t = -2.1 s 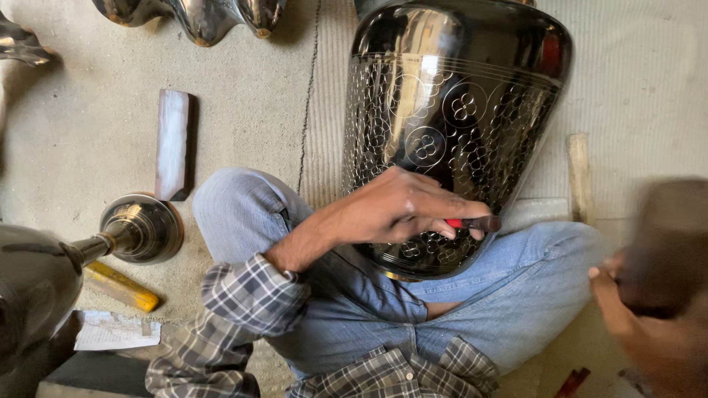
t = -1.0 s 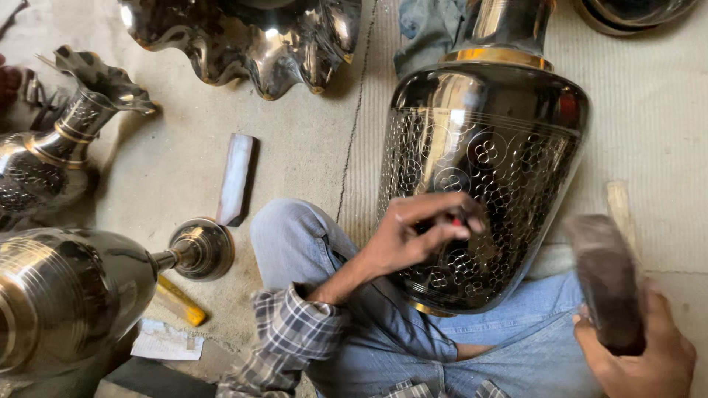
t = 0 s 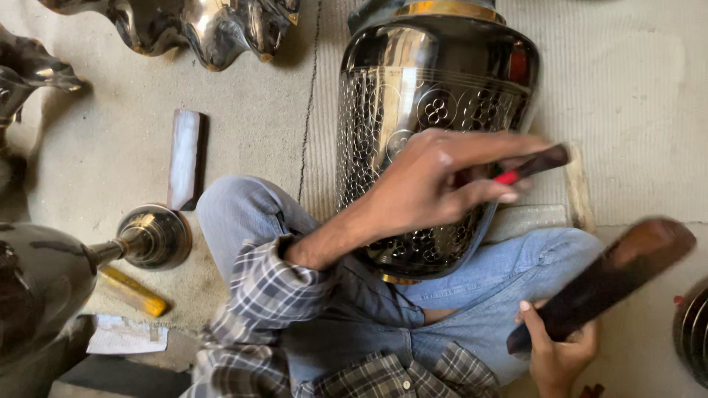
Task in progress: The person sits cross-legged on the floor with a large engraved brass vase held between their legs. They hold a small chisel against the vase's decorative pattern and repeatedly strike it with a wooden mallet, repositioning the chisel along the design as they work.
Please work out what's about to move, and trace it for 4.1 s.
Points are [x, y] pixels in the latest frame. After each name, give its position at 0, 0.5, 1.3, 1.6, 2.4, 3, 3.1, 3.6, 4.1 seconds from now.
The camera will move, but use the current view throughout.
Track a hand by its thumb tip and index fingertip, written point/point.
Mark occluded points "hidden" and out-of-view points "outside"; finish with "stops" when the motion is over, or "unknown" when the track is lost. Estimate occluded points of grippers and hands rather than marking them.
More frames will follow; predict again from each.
small chisel with red band: [527, 169] [449, 205] [469, 226] [450, 209] [401, 203] [418, 203] [421, 203] [437, 203] [463, 213]
dark wooden mallet: [606, 283] [626, 284] [631, 260] [541, 216] [476, 164] [431, 187] [447, 180] [554, 177] [565, 233]
left hand: [505, 191]/[534, 147] [441, 215]/[469, 190] [438, 219]/[482, 214] [430, 211]/[460, 190] [411, 208]/[399, 180] [402, 219]/[364, 198] [407, 214]/[377, 193] [433, 217]/[440, 187] [435, 213]/[470, 197]
right hand: [526, 306]/[549, 303] [543, 312]/[598, 297] [571, 288]/[600, 256] [584, 276]/[581, 220] [559, 202]/[492, 151] [558, 195]/[457, 165] [550, 203]/[458, 166] [601, 246]/[575, 176] [579, 280]/[602, 248]

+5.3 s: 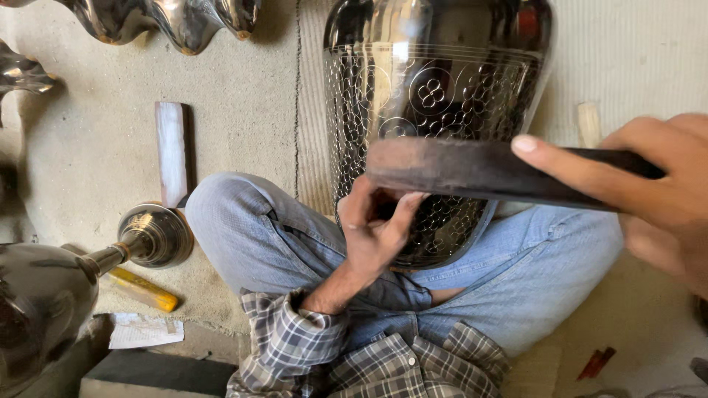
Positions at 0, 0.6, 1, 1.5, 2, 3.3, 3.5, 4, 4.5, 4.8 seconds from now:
small chisel with red band: hidden [468, 202] [483, 208] [476, 219] [482, 184] [470, 196] [456, 192] [429, 174] [467, 188] [482, 213]
dark wooden mallet: [503, 172] [546, 208] [631, 233] [582, 250] [560, 230] [556, 207] [532, 199] [680, 150] [549, 200] [614, 226]
left hand: [420, 193]/[404, 167] [439, 199]/[478, 186] [454, 208]/[502, 199] [441, 214]/[496, 211] [464, 199]/[506, 177] [440, 195]/[488, 183] [433, 194]/[469, 169] [436, 187]/[432, 154] [449, 198]/[479, 175] [449, 210]/[494, 202]
right hand: [584, 197]/[549, 138] [572, 250]/[607, 207] [559, 271]/[628, 242] [555, 270]/[594, 254] [536, 269]/[592, 235] [561, 250]/[603, 218] [562, 248]/[588, 190] [598, 222]/[630, 193] [573, 253]/[615, 189] [550, 270]/[610, 228]

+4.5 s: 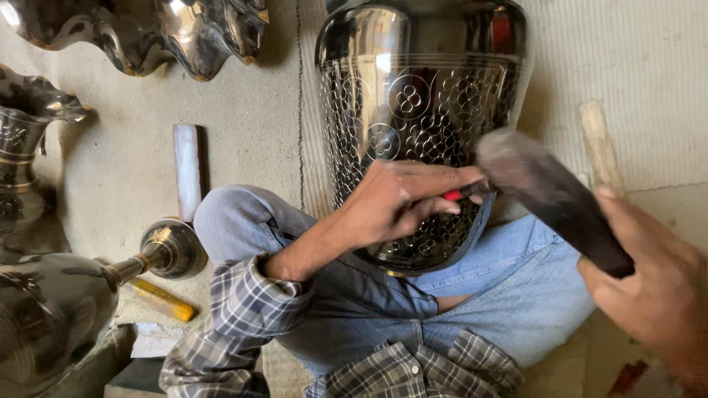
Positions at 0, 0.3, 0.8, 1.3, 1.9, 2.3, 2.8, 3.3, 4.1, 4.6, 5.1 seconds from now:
small chisel with red band: [465, 191] [481, 216] [390, 181] [420, 179] [433, 173] [442, 177] [417, 171] [434, 181] [430, 181] stops
dark wooden mallet: [553, 201] [625, 226] [589, 236] [589, 170] [540, 139] [643, 109] [581, 148] [611, 126] [485, 173] [523, 157] [659, 127]
left hand: [448, 203]/[474, 178] [449, 215]/[492, 204] [412, 194]/[397, 158] [426, 188]/[413, 158] [432, 188]/[428, 157] [441, 193]/[443, 160] [426, 190]/[421, 151] [435, 194]/[436, 159] [418, 198]/[397, 182] [427, 195]/[423, 161] [430, 194]/[430, 161]
right hand: [584, 256]/[620, 187] [562, 275]/[619, 228] [532, 270]/[575, 246] [574, 231]/[639, 176] [605, 208]/[576, 150] [620, 205]/[633, 161] [583, 211]/[611, 155] [593, 221]/[606, 151] [589, 204]/[514, 153] [593, 202]/[588, 141] [588, 192]/[595, 184]

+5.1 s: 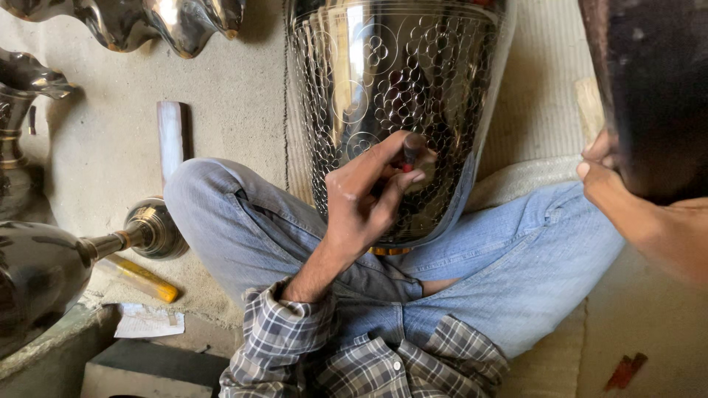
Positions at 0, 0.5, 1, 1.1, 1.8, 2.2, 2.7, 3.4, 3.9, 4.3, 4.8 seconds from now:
small chisel with red band: [410, 157] [387, 167] [408, 171] [425, 168] [463, 219] [469, 221] [407, 159] [393, 159] [394, 160] [396, 175] [393, 171]
dark wooden mallet: [655, 94] [474, 118] [507, 152] [530, 137] [521, 235] [534, 247] [568, 208] [505, 141] [588, 128] [484, 158] [481, 155]
left hand: [413, 169]/[410, 133] [399, 181]/[385, 147] [413, 174]/[414, 143] [415, 180]/[425, 148] [431, 222]/[486, 211] [439, 214]/[495, 205] [415, 171]/[414, 132] [404, 172]/[399, 137] [403, 174]/[394, 136] [397, 181]/[390, 146] [402, 182]/[392, 157]
right hand: [579, 168]/[587, 159] [562, 174]/[516, 108] [578, 199]/[554, 122] [575, 211]/[577, 119] [504, 279]/[569, 247] [522, 278]/[581, 268] [520, 252]/[569, 224] [549, 213]/[577, 134] [567, 214]/[634, 152] [566, 218]/[533, 168] [569, 200]/[505, 140]

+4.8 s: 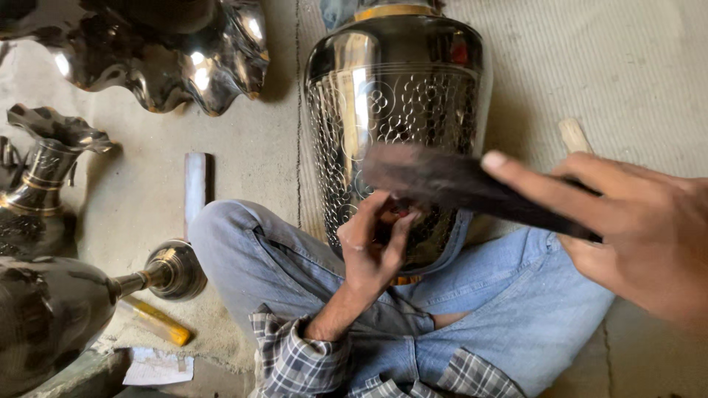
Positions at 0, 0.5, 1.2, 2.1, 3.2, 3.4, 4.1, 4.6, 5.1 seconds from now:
small chisel with red band: [398, 206] [435, 205] [466, 240] [422, 191] [403, 208] [391, 217] [443, 219] [456, 239] [426, 214]
dark wooden mallet: [478, 188] [539, 189] [538, 266] [600, 285] [492, 192] [482, 198] [531, 225] [549, 251] [558, 234]
left hand: [407, 216]/[396, 192] [423, 215]/[438, 186] [436, 241]/[486, 228] [424, 215]/[434, 171] [408, 214]/[401, 185] [400, 222]/[382, 191] [426, 226]/[448, 205] [414, 236]/[468, 225] [419, 226]/[431, 193]
right hand: [565, 226]/[498, 172] [577, 253]/[559, 182] [521, 314]/[575, 261] [529, 305]/[571, 291] [561, 242]/[524, 177] [558, 234]/[501, 184] [576, 280]/[576, 219] [558, 298]/[579, 262] [564, 273]/[616, 240]

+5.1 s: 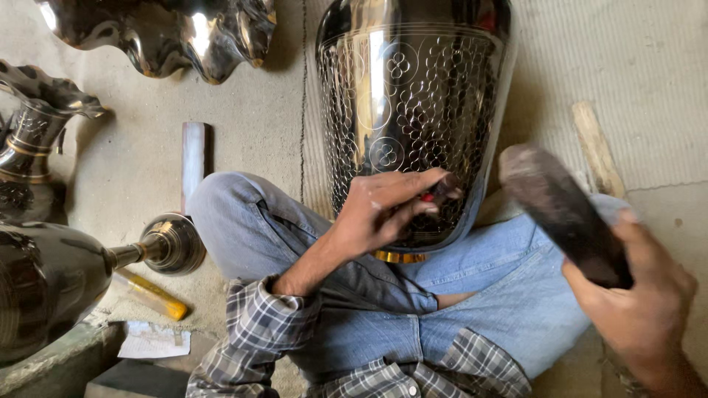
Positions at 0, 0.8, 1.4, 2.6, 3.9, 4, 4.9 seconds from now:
small chisel with red band: [436, 192] [423, 193] hidden [467, 222] [465, 250] [463, 253] [402, 196]
dark wooden mallet: [566, 217] [505, 182] [484, 199] [547, 238] [595, 340] [506, 276] [565, 240]
left hand: [427, 205]/[443, 170] [417, 208]/[421, 174] [412, 208]/[401, 181] [437, 216]/[478, 210] [443, 255]/[488, 254] [443, 258]/[484, 258] [410, 208]/[407, 176]
right hand: [569, 256]/[626, 223] [564, 226]/[546, 152] [563, 229]/[512, 170] [531, 290]/[571, 249] [498, 330]/[525, 320] [484, 323]/[547, 309] [522, 289]/[586, 254]

